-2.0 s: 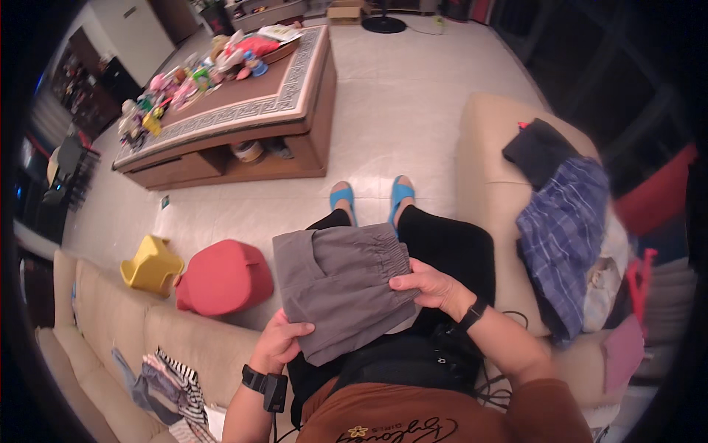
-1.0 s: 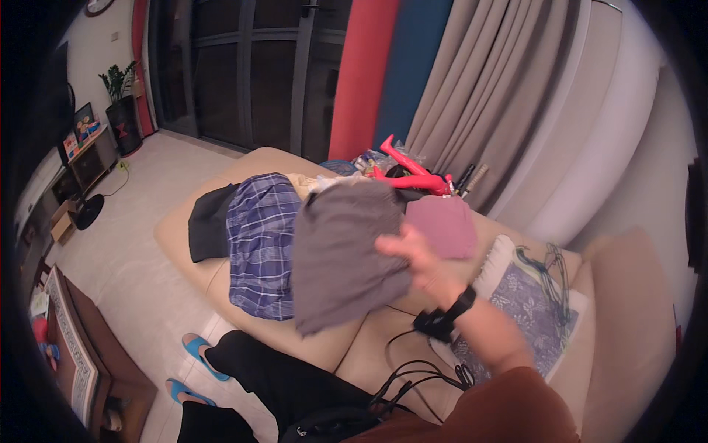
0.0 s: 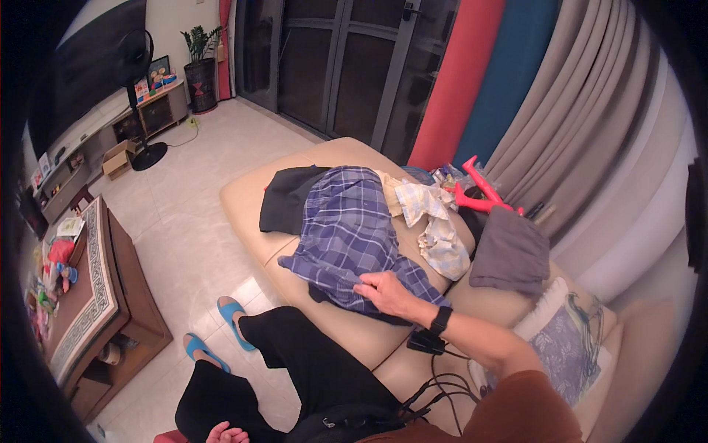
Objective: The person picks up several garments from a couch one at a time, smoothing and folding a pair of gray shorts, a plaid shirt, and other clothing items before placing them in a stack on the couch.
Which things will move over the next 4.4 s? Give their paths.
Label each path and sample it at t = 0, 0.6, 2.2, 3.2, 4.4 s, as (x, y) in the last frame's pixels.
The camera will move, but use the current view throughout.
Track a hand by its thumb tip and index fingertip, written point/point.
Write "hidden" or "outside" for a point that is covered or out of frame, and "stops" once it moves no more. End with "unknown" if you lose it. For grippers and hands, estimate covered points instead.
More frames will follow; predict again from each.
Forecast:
blue plaid skirt: (348, 238) (380, 245) (329, 233) stops
pastel plaid shirt: (434, 225) (434, 225) (217, 420) (231, 405) (216, 389)
pale yellow shorts: (388, 188) (388, 188) (399, 189) (326, 269) (332, 262)
left hand: (228, 433)/(228, 423) (234, 429)/(230, 422) outside (180, 437)/(192, 436) outside/(137, 435)
right hand: (358, 289)/(368, 290) (429, 238)/(422, 243) (385, 188)/(394, 182) (368, 314)/(366, 315) (205, 341)/(207, 331)

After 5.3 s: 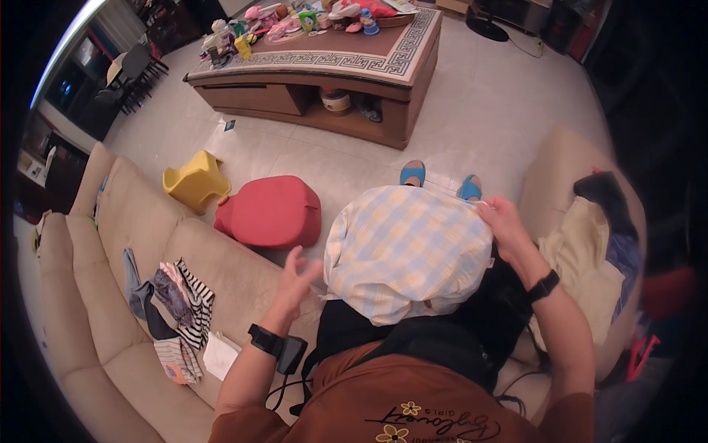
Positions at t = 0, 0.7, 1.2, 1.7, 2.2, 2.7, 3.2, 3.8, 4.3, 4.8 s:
pastel plaid shirt: (407, 253) (364, 243) (354, 263) (383, 256) (425, 246) (414, 231) (413, 252) (428, 204) (341, 189) (409, 258)
left hand: (316, 254)/(301, 247) (332, 252)/(325, 228) (342, 256)/(323, 211) (336, 249)/(328, 222) (407, 291)/(409, 249) (370, 254)/(386, 236) (404, 256)/(410, 220) (346, 160)/(344, 138) (288, 168)/(289, 142) (397, 245)/(399, 243)
right hand: (477, 204)/(477, 208) (365, 261)/(356, 254) (355, 265)/(342, 256) (400, 272)/(396, 267) (427, 176)/(428, 167) (475, 144)/(478, 132) (393, 262)/(380, 240) (534, 236)/(534, 226) (430, 273)/(437, 271) (421, 252)/(415, 224)

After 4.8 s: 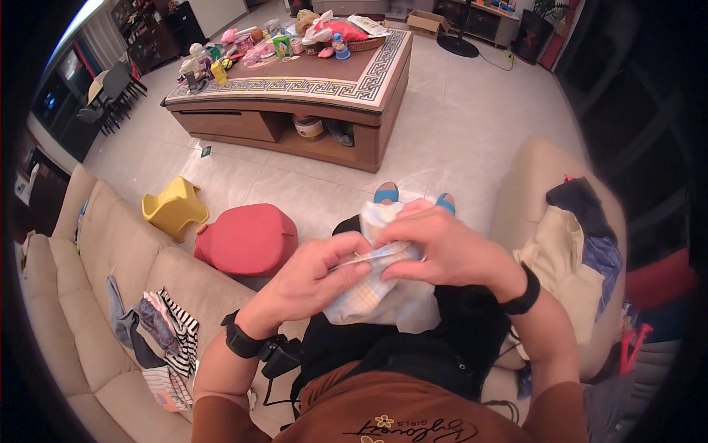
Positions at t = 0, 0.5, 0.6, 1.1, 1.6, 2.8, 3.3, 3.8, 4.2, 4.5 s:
pastel plaid shirt: (382, 282) (401, 278) (416, 273) (413, 268) (399, 250) (343, 292) (334, 291) (359, 232) (333, 294) (328, 263)
left hand: (369, 272)/(371, 269) (343, 258)/(335, 259) (342, 255)/(337, 259) (357, 276)/(350, 278) (349, 267)/(363, 267) (239, 271)/(237, 270) (239, 277)/(236, 265) (180, 237)/(178, 221) (228, 334)/(239, 329) (203, 260)/(205, 253)
right hand: (392, 277)/(385, 251) (486, 237)/(489, 232) (500, 222)/(489, 232) (475, 184)/(473, 198) (356, 306)/(354, 290) (427, 314)/(425, 313) (376, 252)/(384, 252) (430, 172)/(411, 151) (429, 330)/(421, 330) (447, 225)/(439, 207)

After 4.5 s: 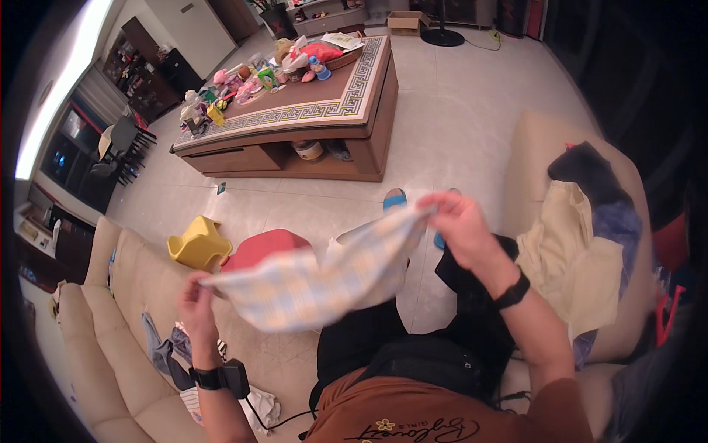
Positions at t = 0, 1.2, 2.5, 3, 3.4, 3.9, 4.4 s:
pastel plaid shirt: (321, 277) (309, 202) (340, 308) (332, 306) (309, 274) (318, 317) (308, 298)
left hand: (217, 287)/(219, 280) (168, 242)/(167, 237) (236, 341)/(233, 339) (236, 335)/(234, 332) (217, 327)/(215, 323) (199, 317)/(198, 312) (213, 292)/(212, 286)
right hand: (430, 224)/(419, 208) (429, 151)/(421, 146) (407, 294)/(406, 291) (380, 244)/(381, 241) (414, 204)/(401, 199) (450, 216)/(439, 214) (401, 305)/(396, 305)

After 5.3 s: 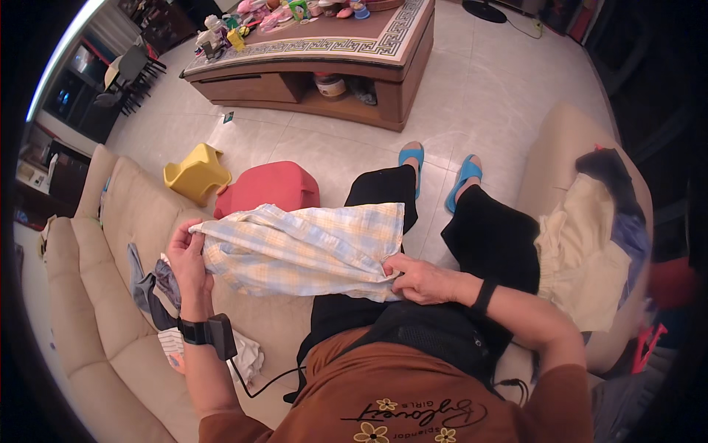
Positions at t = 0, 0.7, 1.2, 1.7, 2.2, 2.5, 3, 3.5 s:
pastel plaid shirt: (308, 251) (315, 217) (340, 190) (370, 189) (351, 192) (378, 237) (374, 240) (367, 247)
left hand: (201, 228)/(200, 221) (186, 222)/(186, 215) (216, 207)/(215, 198) (248, 181)/(250, 173) (241, 251)/(239, 250) (298, 258)/(302, 243) (334, 309)/(327, 305) (345, 252)/(348, 248)
right hand: (402, 294)/(396, 289) (451, 201)/(446, 196) (490, 174)/(483, 168) (488, 167)/(486, 156) (483, 212)/(479, 208) (472, 241)/(467, 236) (475, 245)/(473, 239) (412, 228)/(408, 202)

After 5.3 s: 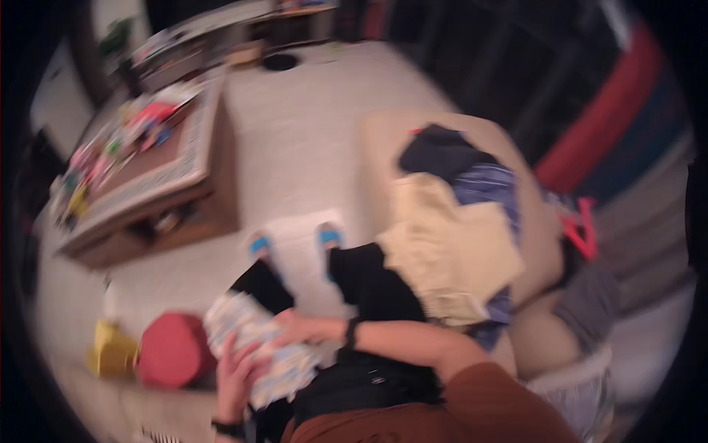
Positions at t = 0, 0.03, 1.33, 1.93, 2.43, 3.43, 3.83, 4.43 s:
pastel plaid shirt: (263, 346) (255, 353) (307, 312) (428, 310) (607, 303) stops
pale yellow shorts: (451, 249) (451, 249) (451, 249) (451, 249) (451, 249) (457, 240) (405, 285) (314, 295)
left hand: (259, 351)/(248, 326) (253, 362)/(238, 336) (279, 335)/(267, 318) (318, 322)/(315, 307) (327, 322)/(328, 316) (337, 326)/(339, 323) (350, 340)/(333, 286) (243, 314)/(242, 306)
right hand: (287, 336)/(281, 330) (278, 343)/(271, 336) (352, 309)/(349, 294) (451, 301)/(444, 272) (594, 324)/(596, 327) (425, 292)/(435, 282) (356, 333)/(349, 318) (363, 240)/(358, 234)

